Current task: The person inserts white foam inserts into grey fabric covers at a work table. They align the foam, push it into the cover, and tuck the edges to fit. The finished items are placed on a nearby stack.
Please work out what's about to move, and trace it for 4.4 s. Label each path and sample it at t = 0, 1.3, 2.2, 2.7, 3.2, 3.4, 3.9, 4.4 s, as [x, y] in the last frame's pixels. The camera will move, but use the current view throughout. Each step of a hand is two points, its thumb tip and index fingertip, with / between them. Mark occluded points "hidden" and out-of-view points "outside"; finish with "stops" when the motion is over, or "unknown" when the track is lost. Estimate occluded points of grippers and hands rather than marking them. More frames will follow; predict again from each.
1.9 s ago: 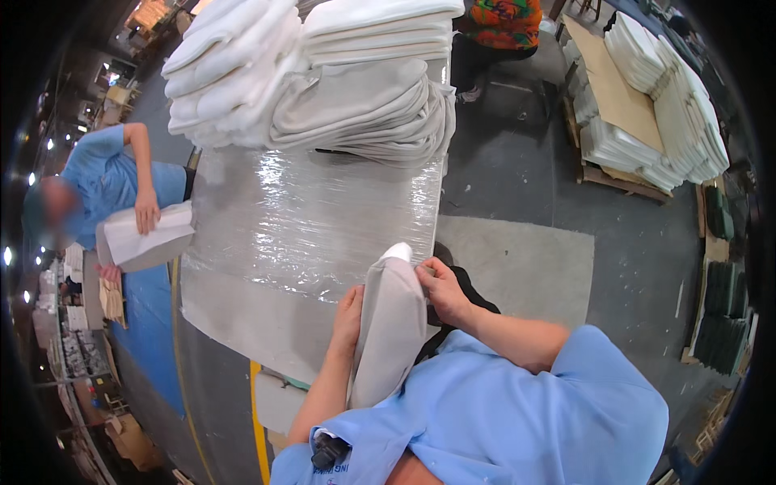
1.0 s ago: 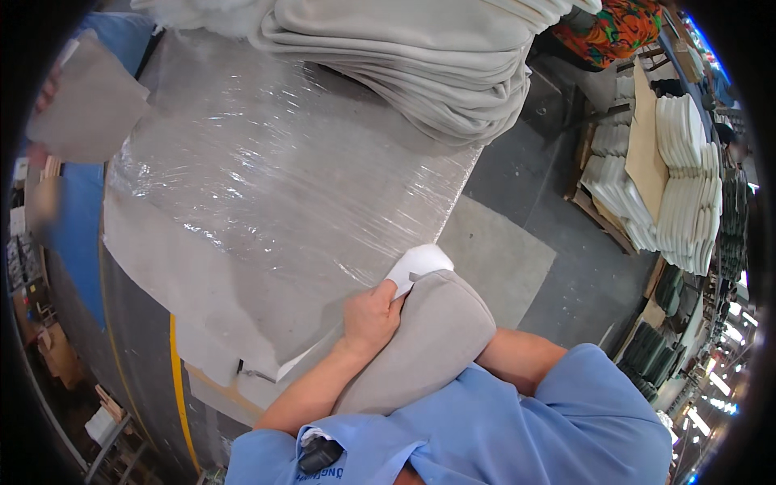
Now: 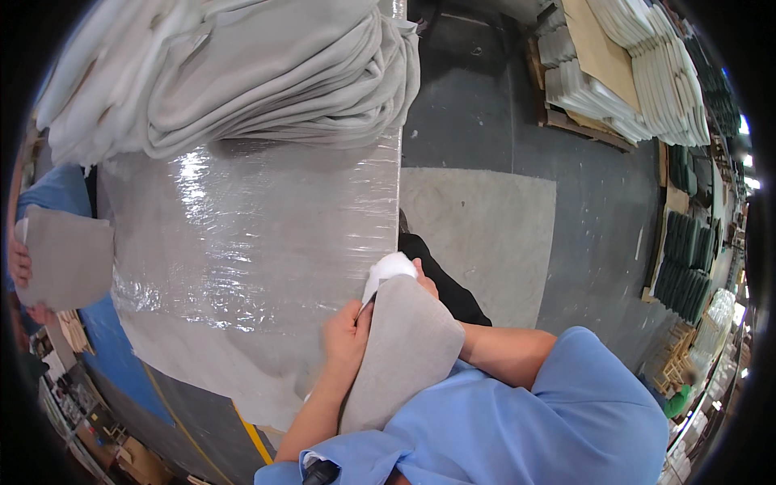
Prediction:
grey fabric cover with white foam insert: [404, 346] [397, 356] [418, 370] [415, 357] [416, 348] [415, 348] [420, 348] [411, 350]
left hand: [372, 305]/[362, 317] [370, 299]/[368, 295] [398, 311]/[395, 305] [405, 289]/[396, 292] [405, 273]/[395, 275] [404, 272]/[393, 274] [409, 272]/[398, 273] [401, 273]/[392, 277]
right hand: [410, 259]/[386, 278] [402, 261]/[398, 261] [425, 297]/[424, 291] [420, 276]/[425, 276] [414, 263]/[415, 268] [418, 262]/[420, 267] [417, 262]/[424, 269] [414, 262]/[415, 269]

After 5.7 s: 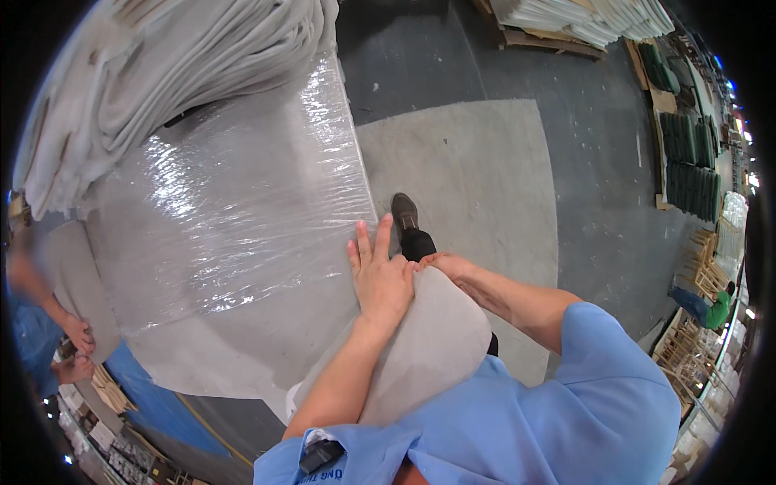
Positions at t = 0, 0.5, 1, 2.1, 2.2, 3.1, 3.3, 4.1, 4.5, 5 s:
grey fabric cover with white foam insert: [424, 346] [422, 353] [417, 343] [402, 330] [375, 343] [214, 396] [230, 370] [327, 394] [331, 363] [351, 343]
left hand: [411, 262]/[401, 269] [440, 270]/[446, 263] [439, 260]/[441, 270] [391, 271]/[394, 248] [321, 337]/[318, 315] [248, 484]/[219, 449] [255, 436]/[218, 417] [307, 428]/[277, 407] [312, 406]/[287, 387] [351, 395]/[308, 346]
right hand: [409, 262]/[414, 271] [399, 278]/[394, 282] [413, 262]/[404, 268] [418, 224]/[409, 261] [399, 234]/[399, 260] [379, 337]/[342, 289] [374, 352]/[354, 313] [388, 308]/[388, 299] [419, 276]/[418, 268] [386, 298]/[383, 296]

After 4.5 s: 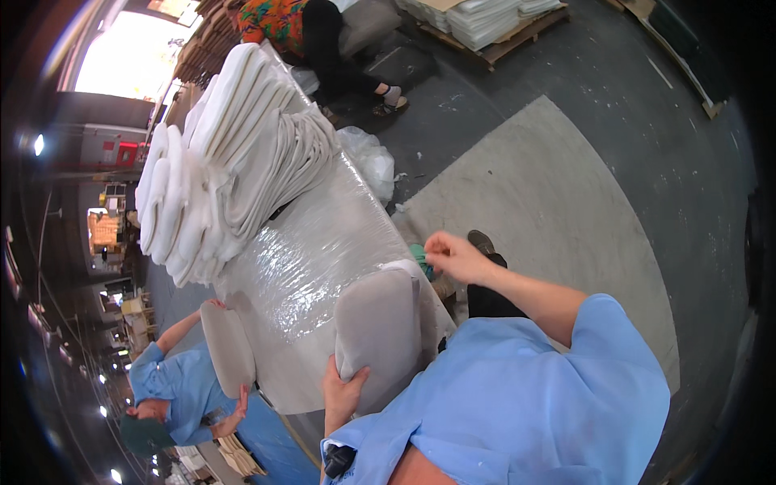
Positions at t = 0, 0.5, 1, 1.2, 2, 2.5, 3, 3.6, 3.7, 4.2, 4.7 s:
grey fabric cover with white foam insert: [382, 336] [393, 317] [394, 316] [395, 317] [394, 315] [406, 313] [433, 313] [466, 310] [465, 312] [466, 313] [431, 305]
left hand: [367, 369]/[351, 355] [385, 348]/[354, 312] [429, 232]/[429, 242] [438, 240]/[429, 246] [430, 263]/[418, 262] [435, 251]/[429, 253] [453, 243]/[448, 249] [455, 250]/[451, 257] [455, 252]/[452, 258] [455, 252]/[453, 257] [442, 227]/[458, 236]
right hand: [426, 258]/[426, 254] [423, 288]/[425, 290] [428, 276]/[416, 280] [432, 270]/[423, 280] [437, 265]/[431, 280] [437, 258]/[428, 267] [455, 250]/[444, 255] [458, 260]/[454, 264] [456, 264]/[452, 267] [453, 253]/[452, 261] [439, 251]/[436, 256]

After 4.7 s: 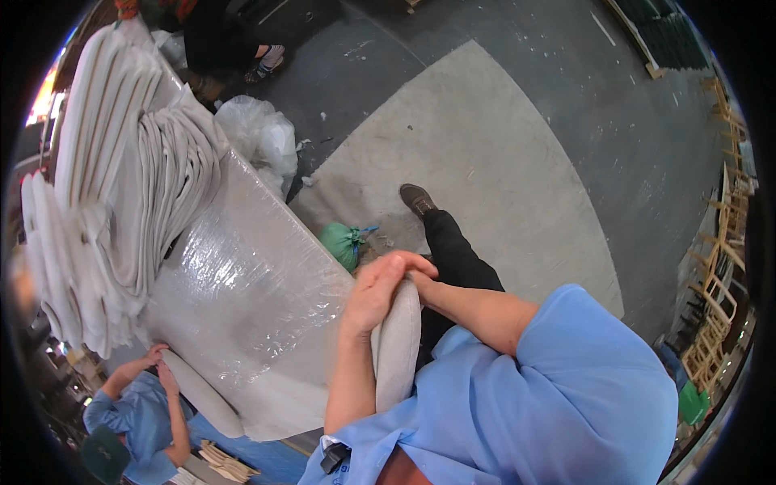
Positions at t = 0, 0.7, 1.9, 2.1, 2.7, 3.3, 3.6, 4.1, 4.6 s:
grey fabric cover with white foam insert: [396, 343] [400, 337] [366, 351] [371, 349] [377, 341] [376, 347] [369, 371] [364, 381] [336, 428]
left hand: [400, 257]/[422, 264] [381, 249]/[390, 251] [321, 368]/[324, 369] [321, 364]/[323, 367] [358, 385]/[372, 380] [356, 386]/[369, 382] [406, 413]/[403, 402] [393, 420]/[387, 408] [349, 457]/[337, 447]
right hand: [383, 259]/[380, 265] [379, 247]/[369, 261] [306, 325]/[317, 299] [320, 334]/[313, 302] [303, 316]/[307, 300] [298, 328]/[298, 316] [277, 340]/[285, 326] [269, 354]/[286, 335] [324, 412]/[295, 413]

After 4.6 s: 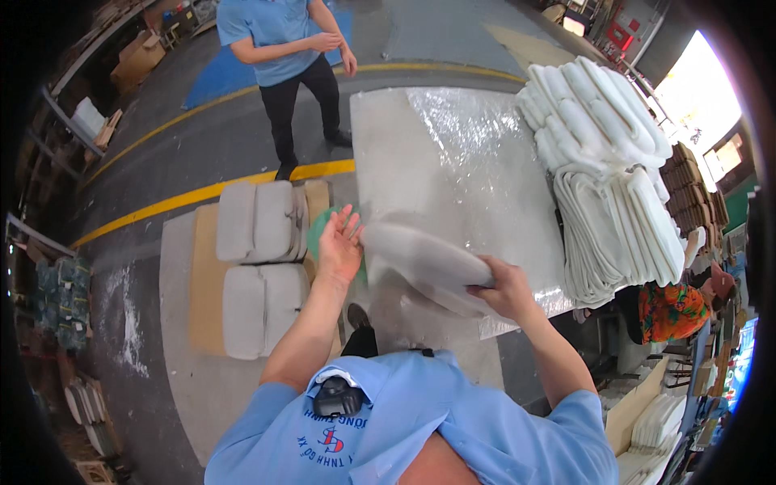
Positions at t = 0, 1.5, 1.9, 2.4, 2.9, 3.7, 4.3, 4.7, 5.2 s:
grey fabric cover with white foam insert: [427, 267] [442, 323] [428, 328] [426, 339] [417, 350] [422, 352] [422, 344] [422, 330] [437, 333]
left hand: [335, 215]/[348, 209] [456, 320]/[441, 327] [447, 305]/[446, 298] [466, 321]/[451, 313] [463, 319]/[447, 313] [482, 334]/[478, 327] [478, 333]/[474, 326] [430, 303]/[419, 293] [452, 305]/[440, 302]
right hand: [470, 287]/[475, 258] [450, 347]/[447, 343] [433, 347]/[441, 344] [451, 362]/[450, 348] [454, 336]/[449, 326] [471, 341]/[467, 330] [468, 341]/[463, 330] [442, 353]/[442, 338] [464, 362]/[466, 348]

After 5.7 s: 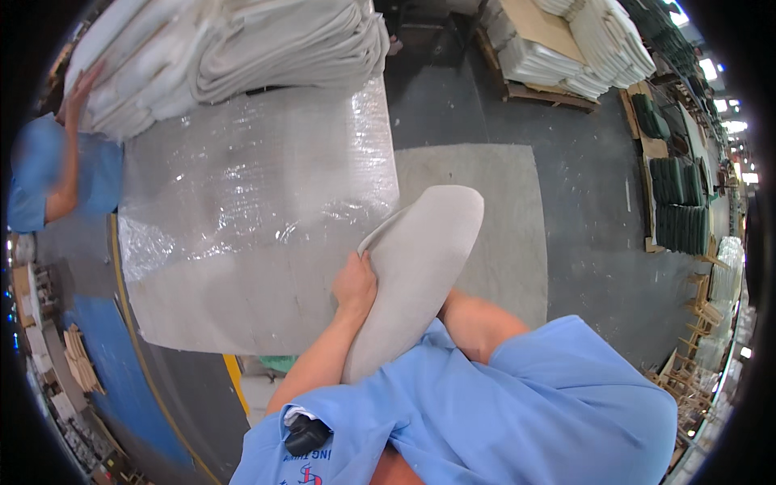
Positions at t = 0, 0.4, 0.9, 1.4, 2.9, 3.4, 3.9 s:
grey fabric cover with white foam insert: [412, 276] [412, 263] [393, 287] [315, 259] [392, 293] [418, 308] [412, 297]
left hand: [367, 252]/[360, 263] [370, 246]/[360, 246] [325, 330]/[325, 321] [296, 291]/[289, 268] [407, 241]/[393, 244] [411, 239]/[398, 254] [410, 230]/[397, 242]
right hand: [407, 246]/[395, 247] [404, 241]/[398, 236] [433, 309]/[403, 306] [367, 293]/[364, 247] [433, 249]/[420, 242] [409, 243]/[400, 242] [412, 247]/[403, 246]

